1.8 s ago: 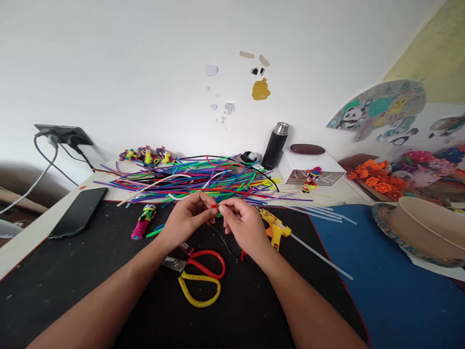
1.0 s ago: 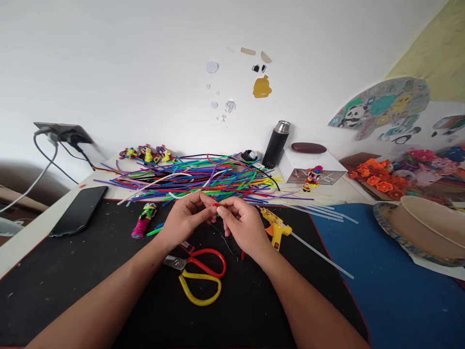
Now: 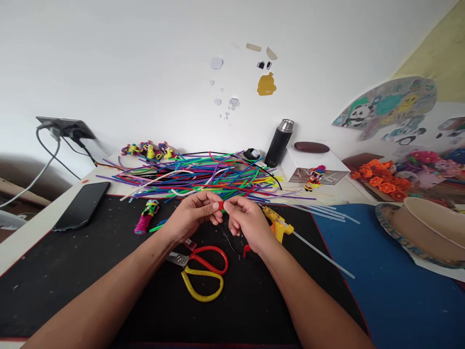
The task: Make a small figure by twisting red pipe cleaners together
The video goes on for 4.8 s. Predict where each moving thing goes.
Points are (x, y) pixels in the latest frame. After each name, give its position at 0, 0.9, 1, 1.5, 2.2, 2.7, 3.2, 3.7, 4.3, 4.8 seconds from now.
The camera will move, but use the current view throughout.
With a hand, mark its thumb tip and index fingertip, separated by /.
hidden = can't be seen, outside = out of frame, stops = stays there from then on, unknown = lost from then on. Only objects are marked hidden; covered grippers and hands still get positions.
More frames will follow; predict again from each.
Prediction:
short red pipe cleaner: (221, 206) (221, 203) (222, 203) (220, 207) (220, 206) (220, 206) (215, 213) (213, 215) (212, 217) hidden
red pipe cleaner: (246, 250) (246, 250) (246, 250) (246, 250) (246, 250) (246, 250) (246, 250) (245, 253) (228, 232) (221, 204)
left hand: (221, 205)/(222, 203) (217, 200)/(222, 200) (215, 198)/(221, 199) (217, 202)/(218, 204) (219, 202)/(219, 203) (221, 206)/(218, 204) (219, 200)/(216, 199) (217, 199)/(214, 199) (215, 198)/(212, 198) (224, 210)/(224, 208)
right hand: (223, 202)/(225, 210) (226, 199)/(227, 212) (226, 199)/(227, 212) (223, 202)/(226, 214) (223, 201)/(226, 213) (223, 202)/(223, 213) (225, 200)/(224, 209) (241, 247)/(242, 244) (225, 223)/(229, 226) (225, 194)/(227, 199)

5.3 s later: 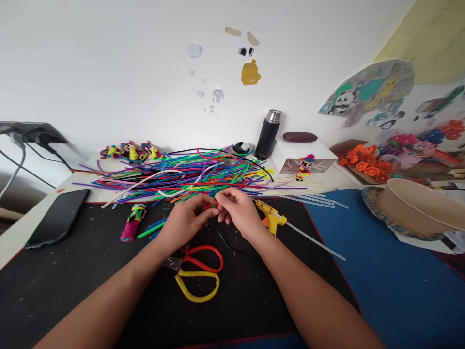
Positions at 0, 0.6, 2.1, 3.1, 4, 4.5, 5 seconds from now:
red pipe cleaner: (215, 205) (214, 203) (206, 189) (207, 196) (208, 194) (207, 199) (209, 198)
left hand: (220, 210)/(218, 207) (216, 208)/(217, 210) (192, 184)/(188, 191) (195, 192)/(195, 199) (206, 193)/(205, 196) (207, 195)/(199, 199) (205, 193)/(198, 202)
right hand: (215, 193)/(217, 200) (214, 195)/(217, 202) (225, 184)/(228, 195) (219, 189)/(224, 202) (217, 191)/(220, 204) (216, 191)/(218, 205) (206, 201)/(211, 203)

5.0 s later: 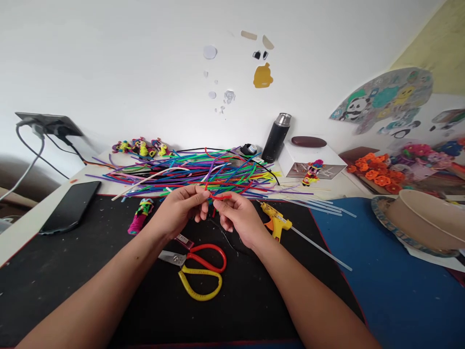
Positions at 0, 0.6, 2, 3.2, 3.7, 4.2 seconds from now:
red pipe cleaner: (218, 197) (222, 198) (217, 192) (209, 195) stops
left hand: (214, 192)/(206, 201) (219, 200)/(212, 208) (208, 188)/(200, 196) (224, 202)/(216, 203) (218, 198)/(213, 200) (209, 200)/(211, 201)
right hand: (214, 200)/(217, 202) (216, 199)/(220, 206) (230, 186)/(229, 199) (223, 192)/(226, 203) (219, 196)/(223, 208) (215, 202)/(221, 213)

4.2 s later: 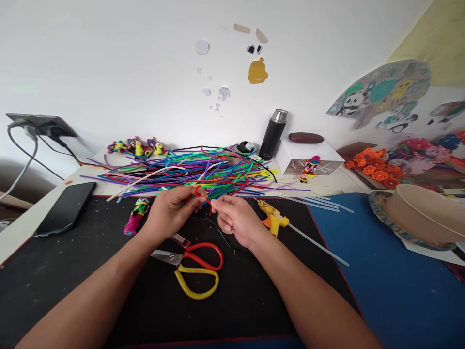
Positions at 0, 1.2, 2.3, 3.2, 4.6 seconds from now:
red pipe cleaner: (203, 195) (201, 193) (199, 190) (201, 196) (213, 183)
left hand: (204, 199)/(206, 199) (202, 195)/(202, 197) (209, 196)/(206, 200) (200, 189)/(197, 190) (196, 214)/(195, 216)
right hand: (210, 200)/(217, 212) (212, 197)/(213, 208) (211, 198)/(213, 206) (206, 206)/(211, 216) (218, 193)/(219, 202)

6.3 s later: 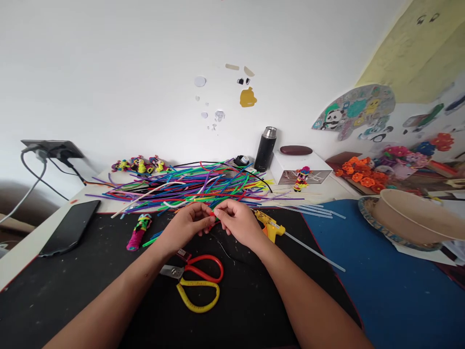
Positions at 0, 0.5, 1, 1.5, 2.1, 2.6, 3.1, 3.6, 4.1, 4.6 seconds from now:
red pipe cleaner: (213, 216) (211, 212) (208, 208) (212, 211) (205, 207) (199, 206) (210, 220) (213, 229) (213, 227) (213, 231)
small green pipe cleaner piece: (215, 219) (215, 219) (215, 219) (215, 219) (215, 219) (215, 219) (219, 214) (222, 227) (221, 221) (221, 225)
left hand: (221, 218)/(214, 218) (213, 212)/(213, 205) (212, 207)/(207, 208) (215, 212)/(213, 209) (208, 205)/(205, 205) (202, 203)/(201, 203) (215, 219)/(213, 217) (220, 233)/(217, 231) (218, 228)/(216, 225) (220, 232)/(217, 229)
right hand: (215, 210)/(215, 215) (215, 206)/(214, 212) (215, 206)/(214, 210) (215, 211)/(215, 215) (221, 203)/(221, 209) (233, 222)/(234, 221) (232, 224)/(232, 224) (227, 221)/(227, 222) (272, 235)/(282, 243) (265, 238)/(273, 245)

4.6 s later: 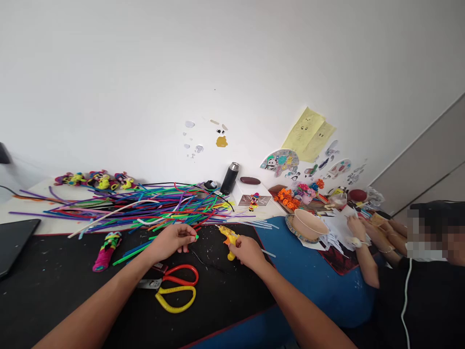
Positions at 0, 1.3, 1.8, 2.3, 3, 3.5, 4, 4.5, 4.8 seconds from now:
red pipe cleaner: (193, 239) (192, 233) (192, 231) stops
small green pipe cleaner piece: (196, 238) (192, 228) stops
yellow hot glue gun: (232, 238) (219, 224) (220, 227) (220, 231) stops
left hand: (201, 238)/(195, 239) (196, 225)/(193, 226) stops
right hand: (230, 245)/(236, 251) (219, 225)/(212, 230) (222, 227)/(210, 237) (217, 230)/(210, 243) (214, 231)/(210, 252) (214, 232)/(212, 260) stops

